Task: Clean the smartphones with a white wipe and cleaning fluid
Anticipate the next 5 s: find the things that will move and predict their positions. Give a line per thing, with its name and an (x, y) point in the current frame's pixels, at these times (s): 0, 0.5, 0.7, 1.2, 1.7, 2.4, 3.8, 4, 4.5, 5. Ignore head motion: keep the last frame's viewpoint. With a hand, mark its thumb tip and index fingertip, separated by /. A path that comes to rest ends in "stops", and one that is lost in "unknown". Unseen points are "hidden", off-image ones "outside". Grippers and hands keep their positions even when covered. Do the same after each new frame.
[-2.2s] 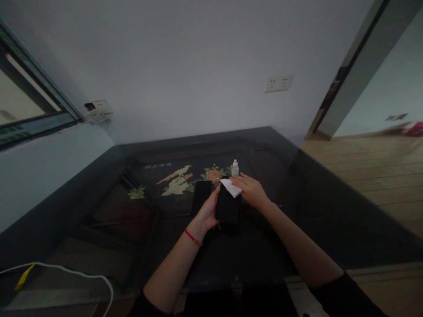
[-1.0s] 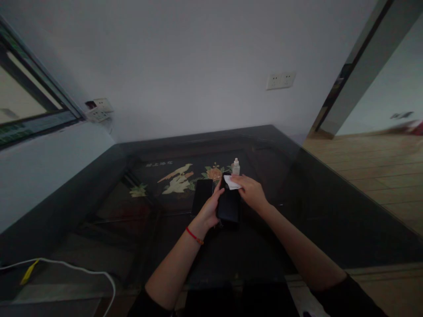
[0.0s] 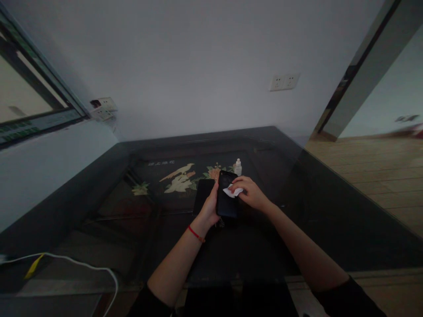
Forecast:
black phone case: (227, 195) (231, 205) (231, 203) (226, 191) (218, 189) (219, 187) (231, 193) (233, 195) (214, 185) (220, 187)
white wipe: (233, 191) (237, 188) (237, 186) (232, 186) (222, 204) (227, 194) (240, 173) (231, 180) (222, 205) (221, 196)
left hand: (220, 184)/(228, 182) (228, 187)/(237, 190) (227, 187)/(236, 188) (221, 185)/(217, 175) (211, 180)/(222, 181) (213, 182)/(207, 174) (225, 188)/(221, 177) (224, 188)/(227, 180) (202, 179)/(214, 173) (209, 181)/(220, 177)
right hand: (239, 192)/(230, 193) (242, 186)/(231, 186) (243, 188)/(231, 189) (238, 187)/(231, 185) (232, 205)/(217, 203) (234, 196)/(223, 192) (241, 177)/(235, 174) (234, 187)/(225, 177) (227, 206)/(220, 206) (229, 202)/(216, 200)

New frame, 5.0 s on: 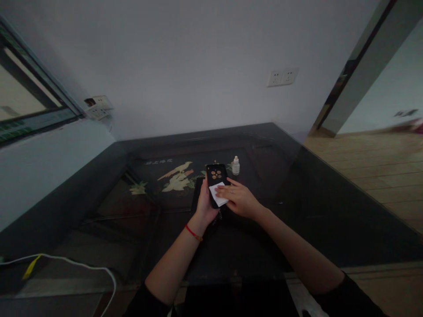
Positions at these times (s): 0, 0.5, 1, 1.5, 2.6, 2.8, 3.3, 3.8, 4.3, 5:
black phone case: (217, 185) (215, 184) (227, 190) (212, 183) (230, 187) (233, 186) (228, 185) (227, 191) (217, 185) (206, 187)
white wipe: (219, 194) (220, 193) (232, 181) (222, 201) (245, 169) (247, 169) (243, 172) (241, 172) (227, 181) (213, 202)
left hand: (207, 179)/(218, 175) (206, 176)/(218, 174) (218, 180)/(228, 177) (205, 177)/(202, 172) (235, 193)/(222, 173) (239, 199)/(224, 173) (233, 192)/(217, 173) (228, 189)/(228, 186) (211, 181)/(221, 178) (194, 179)/(210, 176)
right hand: (227, 199)/(214, 198) (229, 195)/(218, 194) (239, 183)/(229, 181) (226, 201)/(218, 201) (245, 169)/(242, 169) (243, 170)/(240, 168) (242, 172)/(239, 169) (244, 178)/(234, 169) (234, 187)/(222, 182) (221, 210)/(208, 203)

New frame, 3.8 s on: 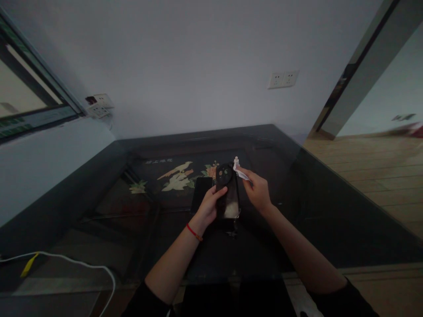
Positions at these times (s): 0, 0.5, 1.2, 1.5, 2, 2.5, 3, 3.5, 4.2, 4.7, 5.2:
black phone case: (227, 191) (217, 185) (206, 187) (211, 190) (219, 195) (221, 194) (226, 197) (225, 191) (219, 187) (228, 190) (220, 189)
white wipe: (241, 173) (227, 182) (214, 202) (212, 200) (215, 184) (218, 174) (227, 168) (246, 163) (223, 184) (243, 167) (222, 181)
left hand: (228, 189)/(228, 186) (212, 181)/(221, 178) (194, 179)/(210, 176) unknown
right hand: (245, 179)/(234, 169) (234, 188)/(223, 182) (221, 210)/(209, 203) (220, 208)/(207, 201) (222, 186)/(212, 179) (224, 183)/(212, 179) (235, 174)/(223, 167) (246, 166)/(242, 163) (230, 190)/(220, 184) (244, 171)/(238, 165) (229, 189)/(217, 184)

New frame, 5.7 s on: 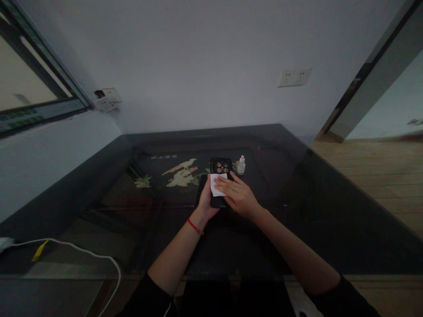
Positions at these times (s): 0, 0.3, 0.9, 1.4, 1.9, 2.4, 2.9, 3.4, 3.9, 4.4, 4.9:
black phone case: (221, 183) (217, 180) (224, 179) (226, 181) (231, 183) (219, 180) (238, 186) (247, 193) (252, 199) (246, 196) (246, 196)
white wipe: (219, 185) (215, 204) (217, 198) (225, 193) (223, 191) (233, 191) (255, 185) (256, 201) (265, 205) (241, 194) (216, 194)
left hand: (210, 177)/(224, 174) (207, 175)/(228, 175) (211, 177)/(230, 177) (212, 176)/(229, 177) (214, 179)/(230, 180) (204, 173)/(222, 169) (227, 175)/(227, 169) (245, 181)/(230, 173) (237, 188)/(234, 179) (209, 191)/(198, 189) (212, 192)/(207, 188)
right hand: (225, 193)/(212, 187) (224, 212)/(210, 207) (226, 210)/(213, 204) (235, 205)/(222, 199) (231, 201)/(218, 195) (244, 198)/(234, 193) (255, 179)/(248, 177) (242, 193)/(242, 183) (252, 197)/(250, 189) (240, 191)/(236, 177) (217, 188)/(217, 187)

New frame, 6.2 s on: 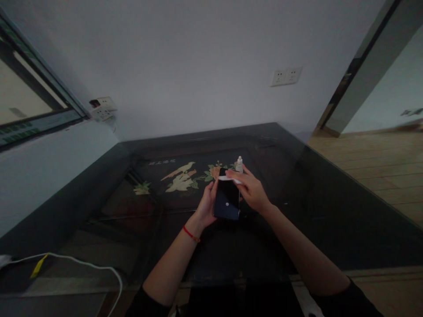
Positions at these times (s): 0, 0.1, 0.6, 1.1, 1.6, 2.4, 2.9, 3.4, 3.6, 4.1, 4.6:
blue-backed smartphone: (227, 195) (229, 196) (217, 188) (220, 190) (213, 186) (214, 187) (215, 188) (208, 186) (211, 187) (205, 184) (208, 184)
white wipe: (229, 179) (244, 166) (220, 195) (217, 194) (236, 188) (221, 199) (225, 185) (229, 183) (227, 181) (216, 197) (217, 198)
left hand: (214, 182)/(225, 178) (217, 183)/(226, 176) (204, 180)/(215, 174) (209, 180)/(221, 176) (200, 179)/(211, 174) (204, 180)/(215, 175) (206, 181)/(217, 177) (200, 184)/(211, 178) (203, 183)/(214, 179) (198, 183)/(208, 178) (197, 182)/(205, 176)
right hand: (236, 183)/(224, 175) (246, 174)/(236, 163) (226, 195)/(215, 196) (222, 199)/(209, 196) (236, 188)/(226, 189) (225, 198)/(215, 202) (229, 190)/(219, 188) (235, 178)/(225, 177) (228, 181)/(221, 179) (222, 208)/(208, 200) (225, 204)/(212, 197)

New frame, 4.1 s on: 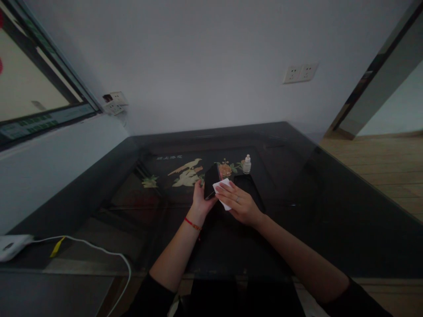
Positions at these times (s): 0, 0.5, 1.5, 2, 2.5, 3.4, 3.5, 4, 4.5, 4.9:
blue-backed smartphone: (212, 180) (215, 180) (219, 183) (230, 198) (230, 191) (211, 181) (216, 182) (225, 183) (235, 190) (231, 189)
white wipe: (223, 194) (224, 194) (222, 202) (234, 180) (253, 173) (245, 179) (245, 177) (245, 180) (247, 170) (227, 184)
left hand: (205, 179)/(214, 175) (204, 178)/(212, 173) (214, 177)/(226, 178) (216, 176)/(235, 178) (234, 190)/(238, 181) (206, 174)/(218, 176) (209, 174)/(222, 181) (224, 185)/(223, 175) (235, 195)/(233, 175) (216, 178)/(234, 178)
right hand: (228, 205)/(215, 196) (232, 201)/(219, 193) (227, 213)/(214, 204) (236, 187)/(225, 181) (251, 167)/(245, 168) (247, 175)/(240, 174) (249, 172)/(242, 170) (247, 173)/(240, 173) (247, 174)/(242, 165) (232, 190)/(220, 181)

